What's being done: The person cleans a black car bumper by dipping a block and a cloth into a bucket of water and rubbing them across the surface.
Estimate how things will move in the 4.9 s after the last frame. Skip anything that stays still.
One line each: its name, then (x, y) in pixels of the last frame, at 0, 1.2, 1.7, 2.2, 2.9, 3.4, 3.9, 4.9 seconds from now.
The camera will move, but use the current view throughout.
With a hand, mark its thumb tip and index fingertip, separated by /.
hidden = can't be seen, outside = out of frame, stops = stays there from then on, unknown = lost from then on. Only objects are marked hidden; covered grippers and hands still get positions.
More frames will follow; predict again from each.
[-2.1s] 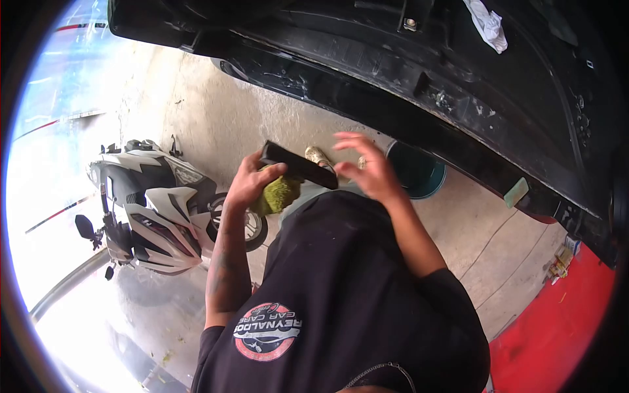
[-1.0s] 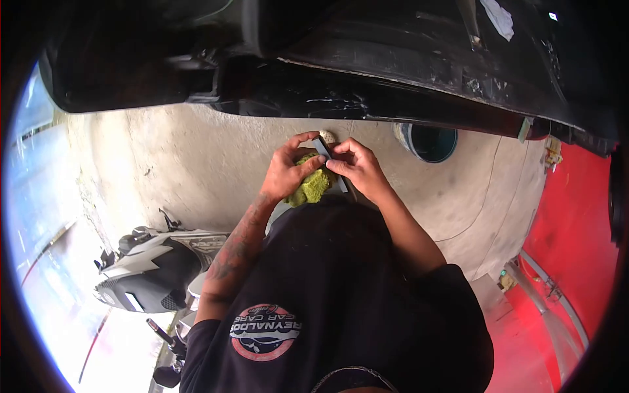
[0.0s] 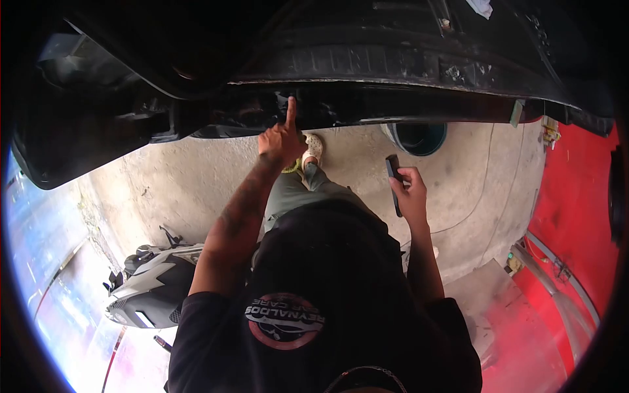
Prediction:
black sanding block: (396, 185) (305, 113) (302, 109) (302, 118) (303, 118) (301, 109) (295, 121) (310, 110)
yellow-green cloth: (293, 162) (223, 256) (212, 261) (212, 259) (214, 258) stops
left hand: (300, 144)/(289, 98) (221, 244)/(212, 240) (206, 249)/(201, 248) (208, 245)/(202, 245) stops
right hand: (391, 180)/(400, 172) (301, 124)/(300, 106) (297, 123)/(297, 106) (297, 131)/(295, 115) (296, 130)/(297, 114) (293, 118)/(295, 102) (288, 126)/(295, 111) (304, 119)/(301, 102)

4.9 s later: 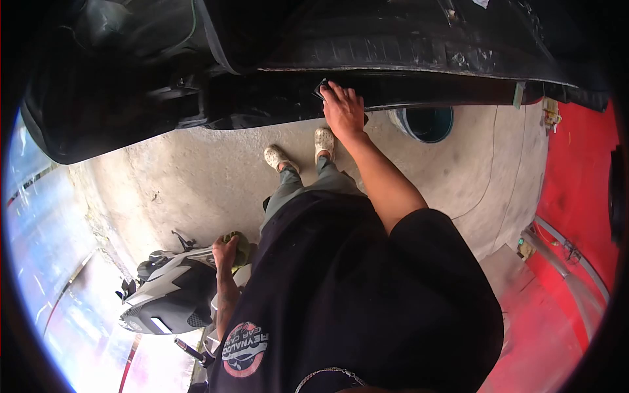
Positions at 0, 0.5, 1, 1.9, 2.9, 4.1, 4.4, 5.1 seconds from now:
black sanding block: (332, 96) (333, 105) (329, 101) (321, 101) (321, 95) (332, 93) (333, 94) (319, 102)
yellow-green cloth: (240, 250) (236, 248) (235, 246) (238, 248) (237, 246) (240, 248) (235, 248) (185, 224)
left hand: (234, 237)/(228, 237) (230, 235)/(224, 234) (231, 234)/(224, 232) (232, 236)/(225, 236) (232, 234)/(224, 233) (235, 236)/(228, 234) (230, 235)/(224, 234) (187, 212)/(180, 209)
right hand: (327, 105)/(324, 89) (328, 115)/(325, 100) (324, 110)/(321, 95) (314, 105)/(317, 91) (315, 104)/(320, 89) (330, 103)/(323, 91) (333, 105)/(326, 91) (310, 105)/(321, 94)

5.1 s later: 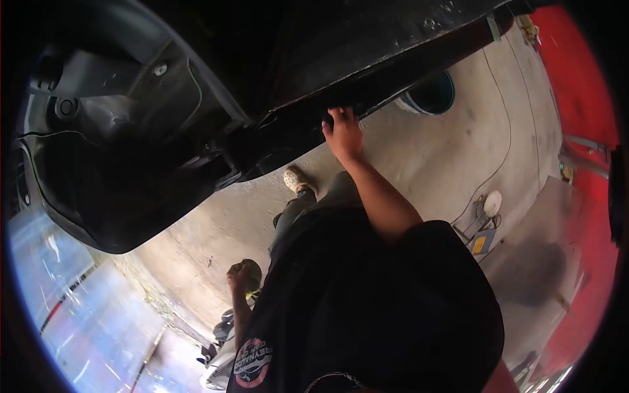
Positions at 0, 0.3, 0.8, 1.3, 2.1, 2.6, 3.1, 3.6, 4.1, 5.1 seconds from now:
black sanding block: (331, 119) (328, 126) (328, 114) (322, 126) (325, 131) (338, 118) (338, 113) (338, 117) (333, 127) (330, 110)
yellow-green cloth: (251, 275) (225, 266) (232, 272) (230, 267) (230, 268) (232, 266) stops
left hand: (248, 264)/(241, 264) (223, 254)/(215, 253) (230, 261)/(223, 259) (228, 256)/(221, 254) (228, 257)/(222, 255) (230, 256)/(224, 253) stops
right hand: (325, 125)/(330, 112) (323, 129)/(327, 117) (320, 119)/(325, 108) (316, 125)/(324, 115) (319, 130)/(328, 120) (332, 123)/(339, 111) (334, 116)/(336, 103) (333, 122)/(335, 109) (327, 133)/(330, 122) (324, 114)/(327, 102)

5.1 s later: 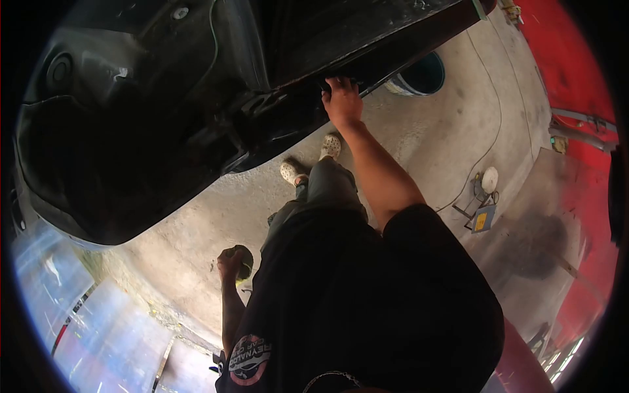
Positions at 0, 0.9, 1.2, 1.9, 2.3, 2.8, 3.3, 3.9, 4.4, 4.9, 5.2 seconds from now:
black sanding block: (331, 88) (333, 87) (340, 85) (351, 80) (344, 94) (331, 85) (327, 88) (333, 94) (328, 85) (331, 83) (338, 80)
yellow-green cloth: (243, 262) (308, 279) (324, 281) (324, 276) (327, 274) (327, 273) (327, 273) (328, 274) (327, 273) (324, 269) (316, 272)
left hand: (240, 251)/(232, 249) (299, 270)/(293, 273) (314, 274)/(308, 276) (315, 268)/(307, 270) (317, 266)/(310, 268) (318, 264)/(310, 266) (319, 264)/(310, 266) (318, 265)/(310, 268) (317, 265)/(309, 267) (316, 259)/(307, 262) (307, 260)/(299, 263)
right hand: (325, 93)/(328, 80) (336, 94)/(324, 85) (343, 92)/(330, 84) (357, 87)/(344, 79) (350, 99)/(334, 93) (336, 91)/(322, 84) (333, 93)/(318, 87) (339, 98)/(322, 92) (337, 90)/(321, 83) (340, 88)/(325, 83) (346, 86)/(332, 82)

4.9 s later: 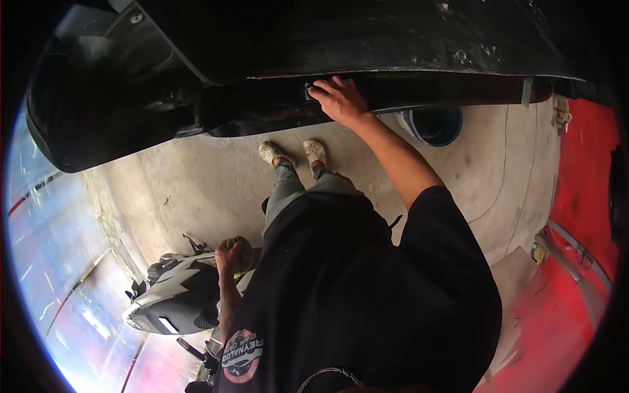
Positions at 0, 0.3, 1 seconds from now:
black sanding block: (320, 93) (329, 93) (337, 94)
right hand: (327, 102)/(314, 90) (333, 102)/(321, 92) (341, 102)/(331, 91)

